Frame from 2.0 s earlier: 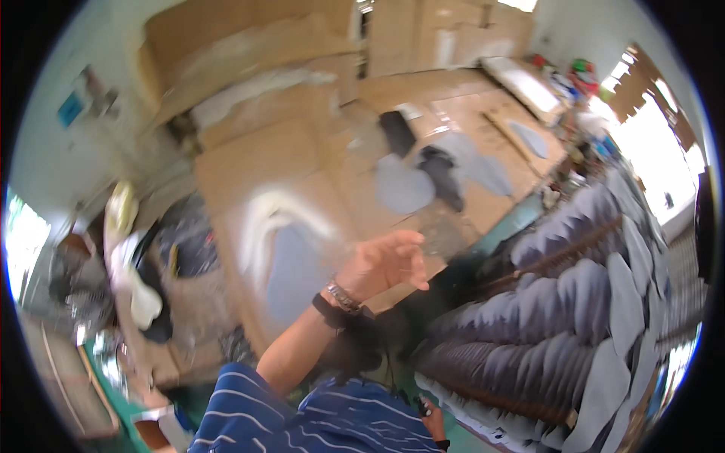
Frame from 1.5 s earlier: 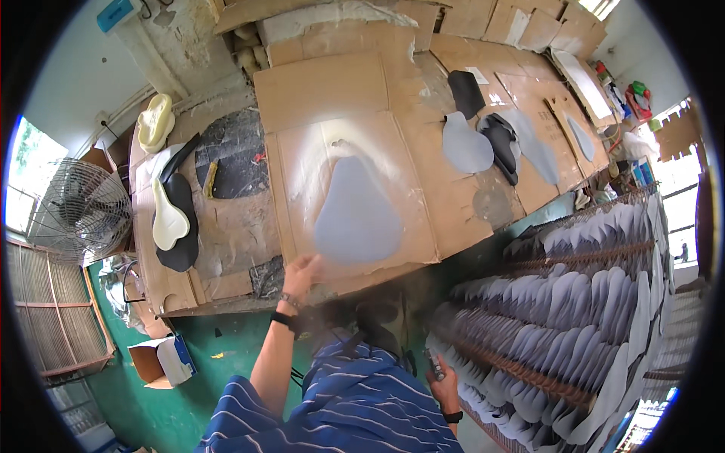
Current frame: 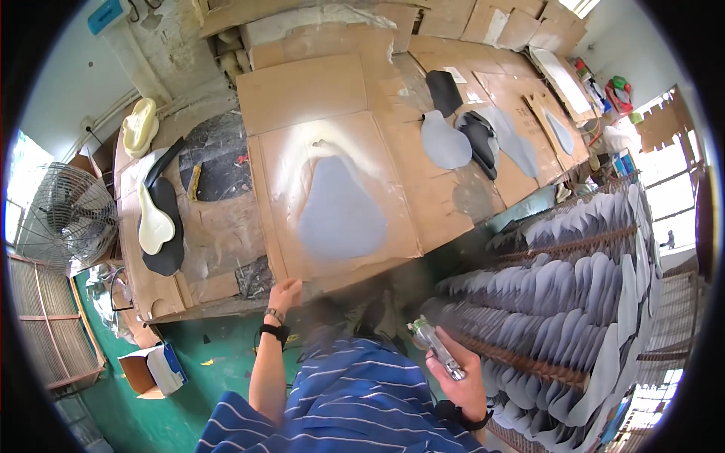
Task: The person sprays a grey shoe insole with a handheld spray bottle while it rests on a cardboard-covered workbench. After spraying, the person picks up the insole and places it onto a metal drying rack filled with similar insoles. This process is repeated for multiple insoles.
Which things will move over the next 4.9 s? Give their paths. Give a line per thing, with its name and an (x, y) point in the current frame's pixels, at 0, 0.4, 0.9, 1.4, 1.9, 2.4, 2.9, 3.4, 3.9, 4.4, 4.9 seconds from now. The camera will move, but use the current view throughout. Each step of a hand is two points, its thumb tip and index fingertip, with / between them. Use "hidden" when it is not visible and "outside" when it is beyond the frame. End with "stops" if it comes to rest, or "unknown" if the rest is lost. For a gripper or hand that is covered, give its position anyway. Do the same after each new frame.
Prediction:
metal spray gun with green collar: (437, 348) (451, 361) (448, 359) (446, 363) (444, 321) (447, 331) (438, 358) (444, 332) (440, 338) (449, 346) (469, 351)
left hand: (298, 279)/(299, 279) (304, 328)/(304, 330) (294, 329)/(295, 328) (295, 326)/(297, 325) (294, 328)/(296, 329) (298, 320)/(299, 320) (298, 327)/(300, 327) stops
right hand: (430, 362)/(439, 333) (448, 373)/(454, 340) (444, 369)/(449, 335) (444, 374)/(448, 342) (436, 333)/(446, 299) (441, 342)/(452, 308) (434, 369)/(438, 338) (436, 343)/(445, 310) (435, 349)/(440, 313) (445, 359)/(450, 326) (460, 363)/(471, 334)

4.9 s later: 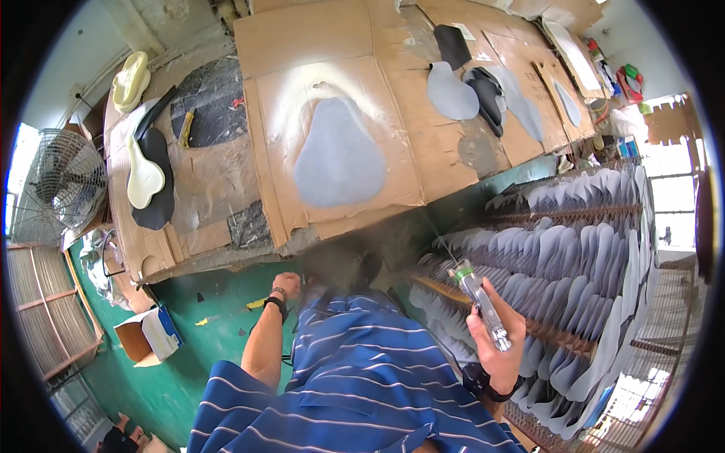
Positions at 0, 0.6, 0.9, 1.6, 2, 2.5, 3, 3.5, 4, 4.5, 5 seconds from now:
metal spray gun with green collar: (481, 306) (471, 330) (460, 336) (462, 324) (442, 340) hidden hidden hidden hidden (417, 334) (430, 328)
grey pear-shaped insole: (339, 159) (339, 159) (343, 160) (429, 110) (529, 99) (629, 126) (669, 180) hidden hidden hidden hidden
left hand: (296, 279)/(298, 278) (308, 201)/(302, 193) (309, 193)/(303, 182) (366, 92)/(364, 79) (494, 42)/(493, 39) (643, 98)/(643, 100) (671, 157)/(672, 157) (656, 179)/(659, 175) (613, 274)/(617, 271) (536, 291)/(537, 284) (446, 199)/(442, 192)
right hand: (472, 319)/(484, 286) (456, 343)/(473, 307) (447, 352)/(470, 307) (455, 332)/(470, 311) (435, 346)/(446, 336) (405, 324)/(411, 326) (429, 299)/(428, 300) (415, 288)/(409, 291) (413, 303)/(409, 304) (411, 336)/(413, 334) (425, 331)/(437, 321)

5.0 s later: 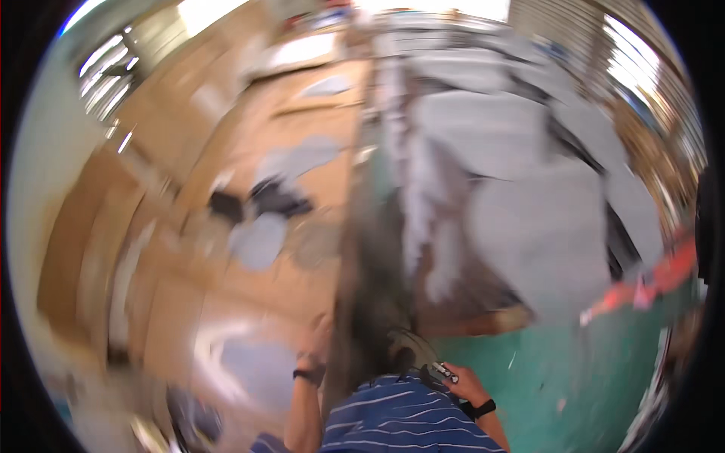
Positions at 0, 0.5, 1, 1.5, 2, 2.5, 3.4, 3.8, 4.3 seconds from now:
metal spray gun with green collar: (445, 373) (402, 403) (348, 433) (351, 432) (360, 451) (328, 428) (344, 439) (353, 430) (339, 428)
left hand: (328, 320)/(325, 314) (334, 405)/(327, 400) (351, 435)/(347, 435) (375, 446)/(375, 444) (370, 447)/(371, 445) (372, 449)/(372, 446) (366, 443)/(366, 440) (374, 446)/(374, 442) (368, 444)/(369, 440)
right hand: (443, 380)/(444, 362) (408, 414)/(391, 391) (362, 438)/(325, 423) (363, 435)/(328, 423) outside/(338, 444) (339, 433)/(309, 418) (358, 444)/(323, 431) (367, 435)/(334, 421) (352, 432)/(315, 419)

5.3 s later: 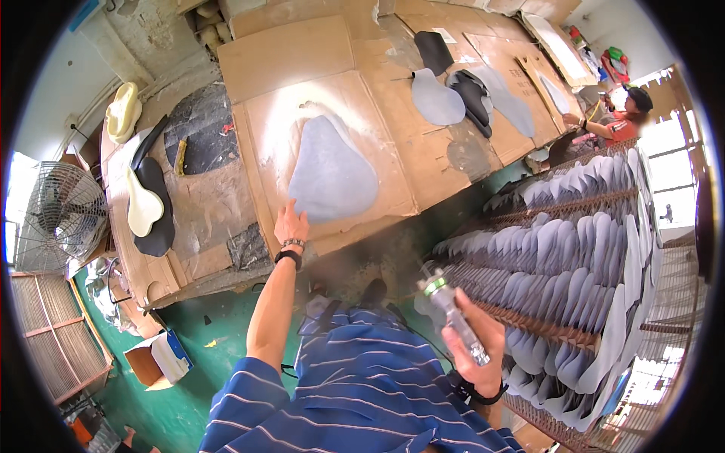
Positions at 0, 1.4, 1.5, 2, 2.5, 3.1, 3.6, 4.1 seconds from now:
metal spray gun with green collar: (455, 318) (443, 314) (444, 314) (434, 310) (439, 313) (456, 317) (455, 326) hidden
grey pear-shaped insole: (332, 176) (338, 174) (335, 175) (332, 177) (334, 172) (508, 112) (672, 169) (632, 181)
left hand: (303, 214)/(294, 202) (292, 198)/(286, 184) (290, 196)/(285, 185) (291, 190)/(285, 186) (302, 202)/(300, 199) (482, 77)/(489, 61) (679, 142)/(683, 145) (628, 139)/(611, 147)
right hand: (447, 336)/(455, 297) (437, 327)/(450, 296) (438, 327)/(451, 295) (430, 323)/(439, 291) (434, 323)/(444, 294) (449, 335)/(468, 306) (451, 335)/(463, 326) (424, 338)/(432, 334)

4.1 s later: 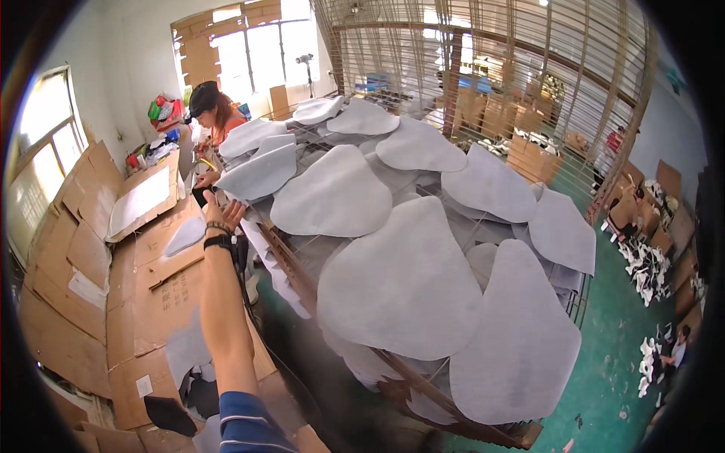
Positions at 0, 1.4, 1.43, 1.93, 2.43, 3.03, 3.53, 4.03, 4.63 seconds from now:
metal spray gun with green collar: hidden hidden hidden hidden (498, 415) (464, 451) outside outside outside
grey pear-shaped insole: (259, 173) hidden hidden hidden (522, 326) hidden hidden hidden hidden
hinged wire rack shelf: (481, 79) (530, 58) (531, 58) (554, 137) (470, 278) (387, 314) stops
left hand: (205, 190)/(221, 208) (634, 73)/(650, 76) (632, 69)/(648, 74) (657, 191)/(672, 171) (584, 368)/(599, 336) outside outside outside outside
right hand: outside (517, 417)/(511, 411) (517, 417)/(512, 412) (508, 415)/(501, 408) (502, 420)/(491, 415) outside outside outside outside

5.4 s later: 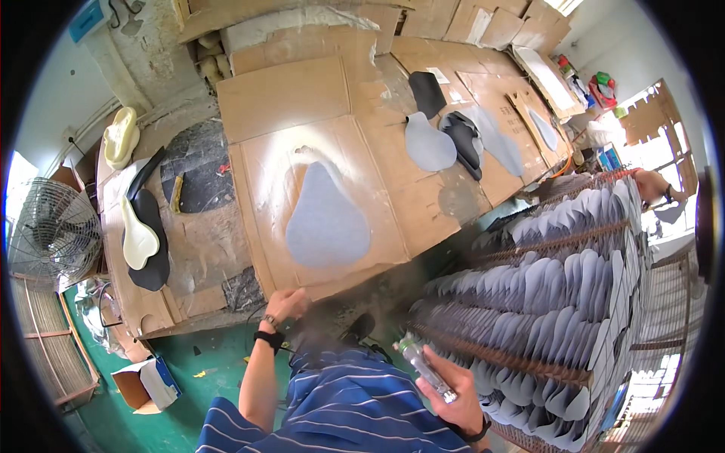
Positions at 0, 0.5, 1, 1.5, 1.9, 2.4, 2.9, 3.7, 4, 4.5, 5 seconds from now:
metal spray gun with green collar: (426, 369) (431, 375) (438, 392) (431, 345) (441, 352) (450, 367) (453, 359) (449, 368) (459, 368) (416, 365) (431, 244)
left hand: (302, 291)/(303, 297) (278, 342)/(280, 345) (281, 329)/(279, 330) (282, 331)/(282, 331) (286, 324)/(285, 326) (287, 328)/(286, 330) (289, 325)/(288, 327) (293, 309)/(291, 312) (292, 251)/(285, 239) (264, 266)/(257, 255) (291, 240)/(284, 227)
right hand: (421, 381)/(430, 349) (424, 388)/(433, 355) (434, 402)/(439, 370) (425, 357)/(436, 322) (433, 363)/(446, 328) (444, 377)/(456, 344) (443, 371)/(455, 335) (443, 384)/(451, 351) (455, 381)/(463, 350) (417, 380)/(415, 346) (417, 256)/(435, 229)

